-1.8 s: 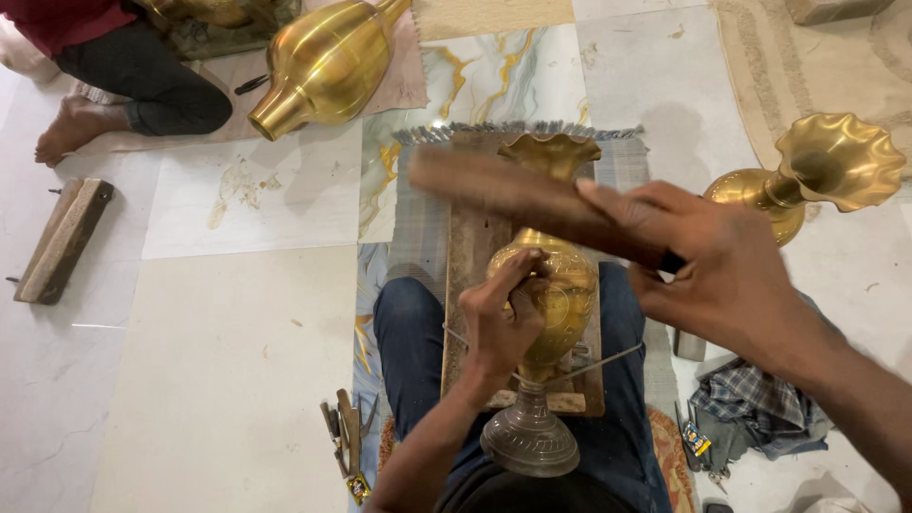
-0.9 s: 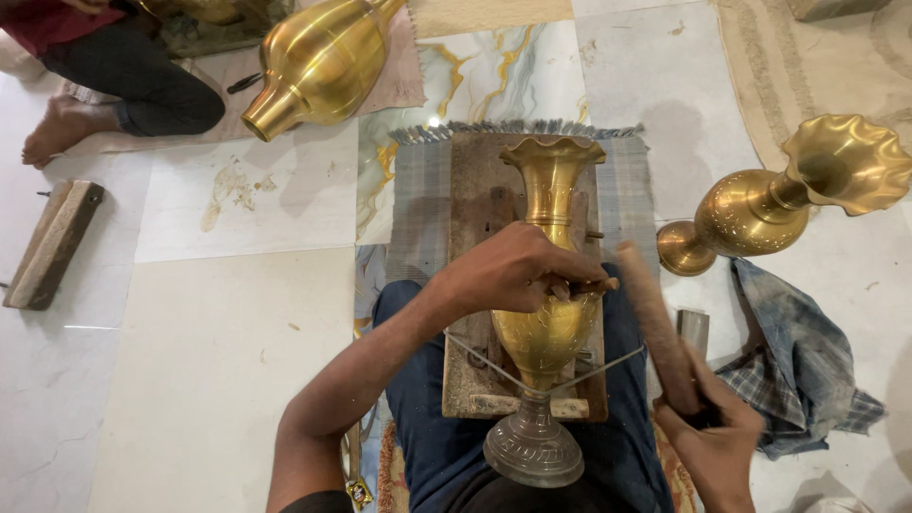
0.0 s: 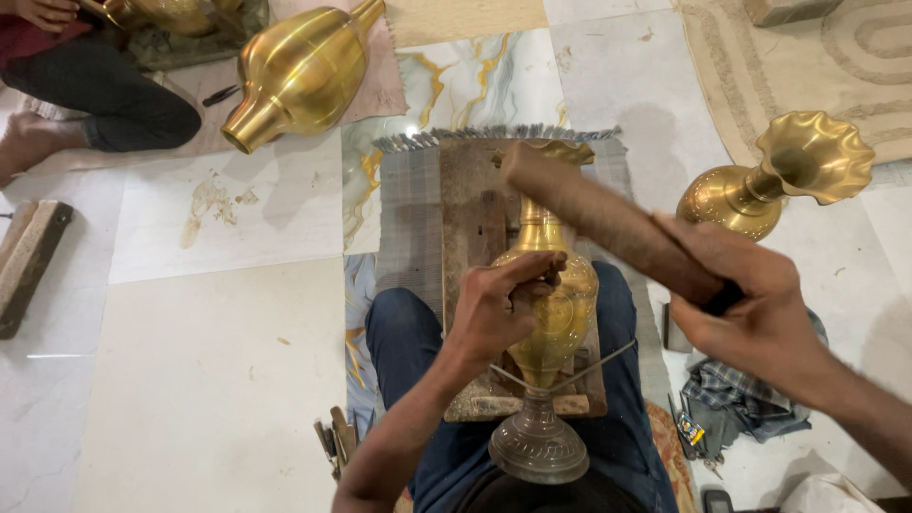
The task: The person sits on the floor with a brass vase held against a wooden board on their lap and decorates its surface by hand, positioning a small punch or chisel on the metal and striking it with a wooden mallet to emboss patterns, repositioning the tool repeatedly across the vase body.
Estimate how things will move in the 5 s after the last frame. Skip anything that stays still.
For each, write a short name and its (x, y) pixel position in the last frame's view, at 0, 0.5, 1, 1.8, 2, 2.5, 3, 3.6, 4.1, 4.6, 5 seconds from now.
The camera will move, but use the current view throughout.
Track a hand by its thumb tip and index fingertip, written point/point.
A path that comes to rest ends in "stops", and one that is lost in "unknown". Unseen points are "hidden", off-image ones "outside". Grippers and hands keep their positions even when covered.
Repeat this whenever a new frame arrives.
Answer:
wooden mallet stick: (627, 232) (599, 240) (588, 244) (648, 259) (675, 260) (666, 354) (637, 310) (628, 251) (600, 234) (526, 215) (556, 239)
small metal chisel: (550, 271) (516, 294) (517, 296) (553, 280) (562, 286) (584, 316) (556, 274) (555, 269) (535, 272) (513, 282) (508, 289)
left hand: (528, 293)/(556, 256) (524, 284)/(525, 272) (518, 286)/(520, 270) (533, 305)/(558, 266) (531, 307)/(564, 275) (547, 313)/(596, 307) (524, 285)/(563, 258) (525, 279)/(561, 250) (514, 274)/(534, 258) (507, 295)/(514, 267) (503, 294)/(509, 273)
right hand: (675, 298)/(651, 206) (654, 274)/(557, 237) (634, 279)/(530, 237) (699, 311)/(686, 227) (698, 311)/(723, 237) (677, 378)/(706, 347) (629, 373)/(659, 314) (686, 307)/(656, 232) (660, 265)/(580, 217) (615, 258)/(523, 179) (599, 269)/(509, 234)

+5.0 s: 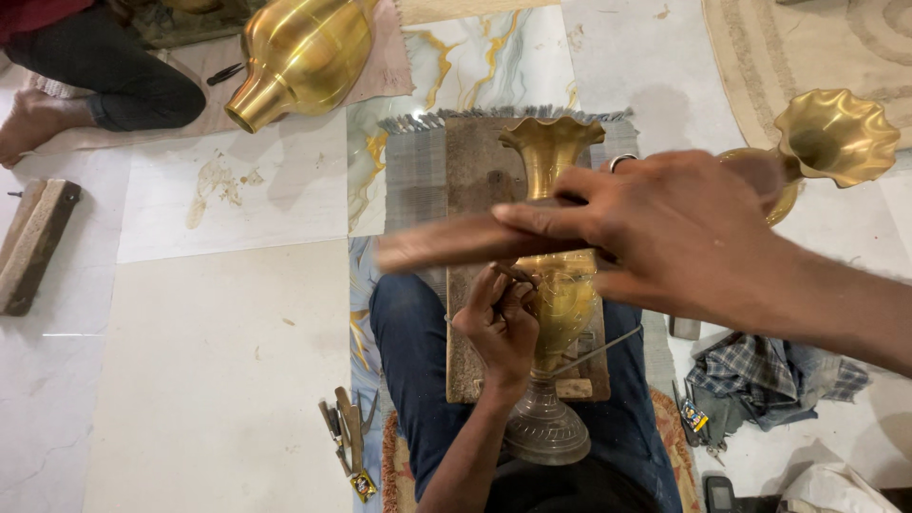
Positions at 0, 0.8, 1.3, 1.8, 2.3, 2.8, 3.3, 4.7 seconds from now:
wooden mallet stick: (563, 222) (532, 219) (630, 268) (727, 319) (693, 361) (611, 258) (551, 217) (597, 253)
small metal chisel: (513, 274) (531, 273) (546, 291) (572, 302) (525, 272) (538, 272) (523, 274) hidden
left hand: (508, 279)/(514, 257) (519, 280)/(535, 259) (528, 293)/(562, 271) (534, 302)/(579, 283) (531, 268)/(539, 251) (518, 281)/(536, 255) (519, 290)/(531, 268) (519, 298)/(525, 293)
right hand: (606, 253)/(515, 216) (613, 264)/(542, 183) (680, 306)/(628, 248) (686, 343)/(706, 306) (646, 402)/(687, 360) (650, 318)/(651, 242) (632, 255)/(540, 214) (610, 292)/(515, 239)

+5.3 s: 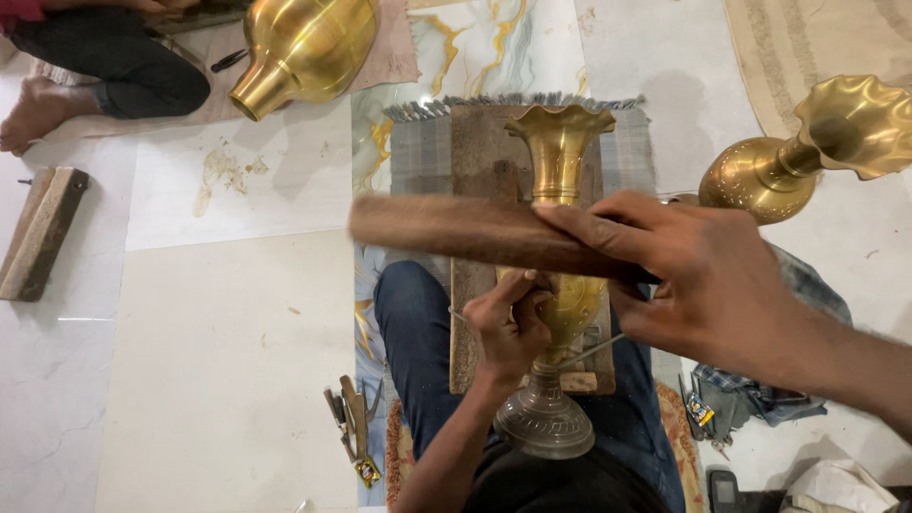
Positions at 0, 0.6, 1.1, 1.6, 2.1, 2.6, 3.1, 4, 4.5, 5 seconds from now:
wooden mallet stick: (534, 239) (660, 296) (658, 361) (629, 283) (582, 239) (625, 244) (660, 330) (653, 364) (717, 360) (626, 284)
small metal chisel: (537, 282) (579, 294) (546, 292) (514, 290) (521, 289) (552, 281) (584, 272) (596, 322) (596, 313) (526, 287)
left hand: (532, 285)/(547, 272) (539, 301)/(587, 280) (543, 319)/(583, 314) (525, 293)/(522, 273) (522, 292)/(532, 275) (529, 294)/(524, 282) (554, 291)/(594, 257) (566, 308)/(618, 318) (543, 304)/(603, 308) (524, 286)/(531, 272)
right hand: (638, 280)/(545, 229) (686, 335)/(699, 277) (673, 399)/(701, 362) (634, 343)/(662, 284) (641, 271)/(546, 223) (650, 288)/(554, 237) (626, 357)/(639, 329) (647, 386)/(697, 376) (674, 393)/(705, 350) (639, 338)/(656, 273)

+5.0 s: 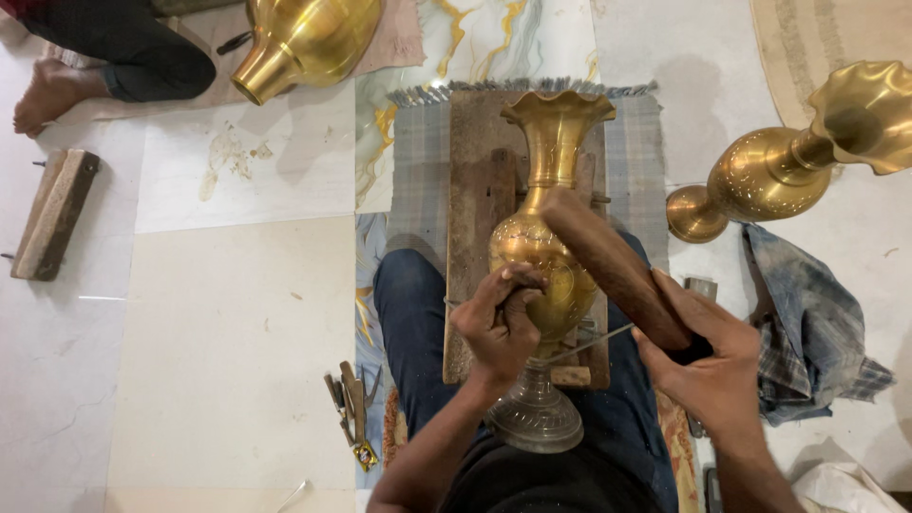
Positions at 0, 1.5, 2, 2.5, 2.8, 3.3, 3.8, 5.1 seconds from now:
wooden mallet stick: (627, 278) (650, 331) (658, 383) (642, 347) (695, 386) (672, 326) (617, 280) (623, 270)
small metal chisel: (524, 279) hidden (589, 329) (605, 309) (603, 319) (590, 296) (532, 282) (564, 286)
left hand: (522, 278)/(530, 264) (528, 309)/(596, 293) (549, 308)/(600, 326) (565, 306)/(619, 302) (567, 305)/(613, 312) (539, 304)/(598, 287) (523, 286)/(537, 271) (531, 311)/(568, 267)
right hand: (638, 334)/(657, 268) (675, 374)/(694, 324) (641, 390)/(682, 361) (615, 386)/(660, 336) (645, 388)/(681, 369) (676, 386)/(702, 343) (669, 342)/(654, 263) (673, 325)/(681, 254)

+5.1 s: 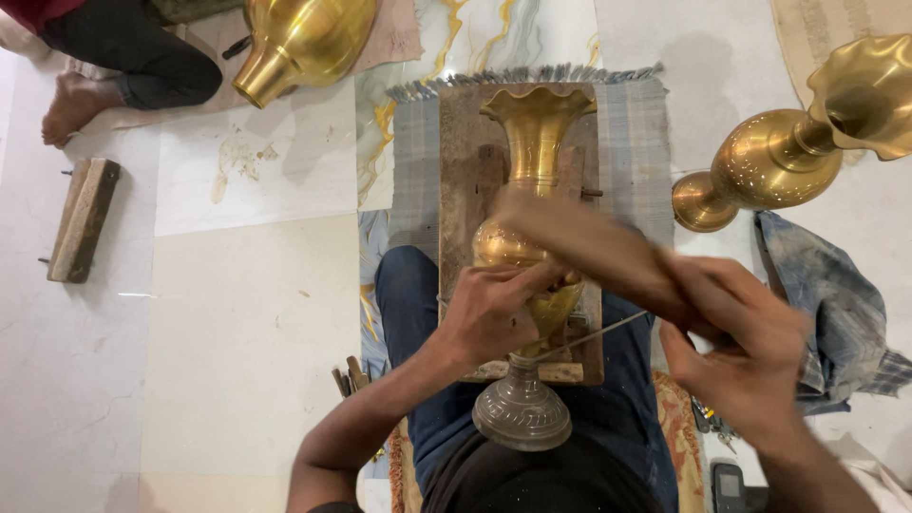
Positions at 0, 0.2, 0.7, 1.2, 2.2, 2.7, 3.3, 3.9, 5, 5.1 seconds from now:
wooden mallet stick: (616, 265) (643, 293) (665, 344) (628, 341) (682, 286) (598, 257) (576, 259) (545, 247) (635, 300) (621, 318)
small metal chisel: (560, 281) (572, 288) (586, 305) (584, 282) (575, 277) (530, 275) (505, 284) (513, 291) (570, 268) (576, 272)
left hand: (528, 306)/(563, 262) (528, 310)/(576, 278) (542, 309)/(587, 298) (536, 295)/(592, 271) (556, 286)/(584, 266) (502, 292)/(534, 252) (503, 299)/(502, 268) (503, 296)/(516, 258) (543, 293)/(577, 254) (534, 282)/(590, 259)
right hand: (668, 321)/(672, 248) (676, 353)/(689, 291) (657, 392)/(669, 372) (605, 381)/(644, 324) (675, 336)/(713, 271) (680, 307)/(644, 247) (650, 297)/(606, 235) (631, 292)/(582, 222) (614, 353)/(653, 290) (600, 370)/(635, 307)

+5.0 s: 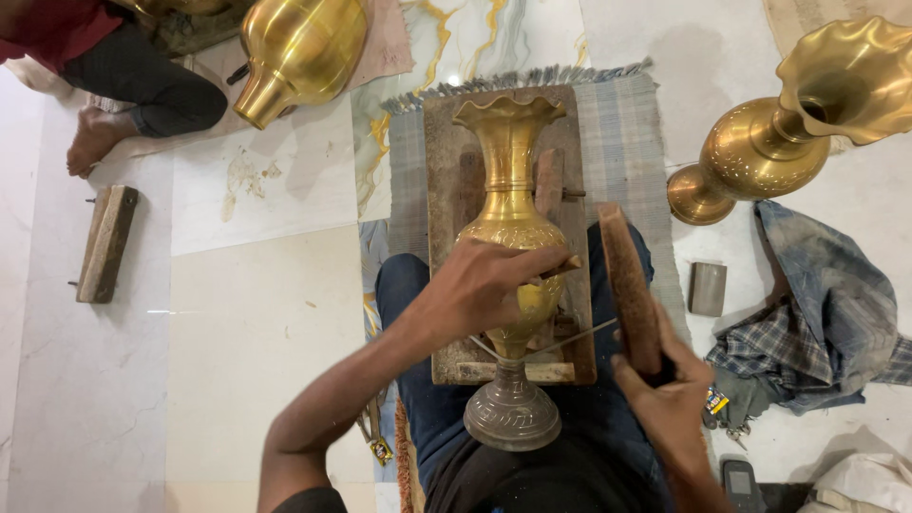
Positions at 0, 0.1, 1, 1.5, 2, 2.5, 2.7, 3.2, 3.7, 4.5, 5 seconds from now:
wooden mallet stick: (631, 296) (620, 315) (689, 327) (614, 247) (590, 261) (542, 259) (584, 274) (513, 235) (633, 244) (700, 290) (607, 207)
small metal chisel: (560, 268) (567, 271) (570, 282) (522, 267) hidden hidden hidden (511, 284) (538, 248) (572, 262) (530, 242)
left hand: (536, 293)/(566, 254) (527, 283)/(580, 258) (544, 293)/(582, 276) (504, 289)/(523, 243) (499, 295)/(502, 263) (494, 289)/(491, 266) (499, 295)/(500, 280) (504, 290)/(513, 252) (503, 275)/(542, 232) (518, 265)/(584, 251) (513, 273)/(533, 224)
right hand: (612, 351)/(649, 286) (600, 368)/(633, 304) (654, 358)/(702, 311) (668, 281)/(641, 215) (630, 278)/(540, 232) (610, 287)/(548, 226) (615, 292)/(521, 242) (600, 269)/(538, 202) (620, 297)/(649, 222) (667, 323)/(707, 280) (670, 249)/(638, 179)

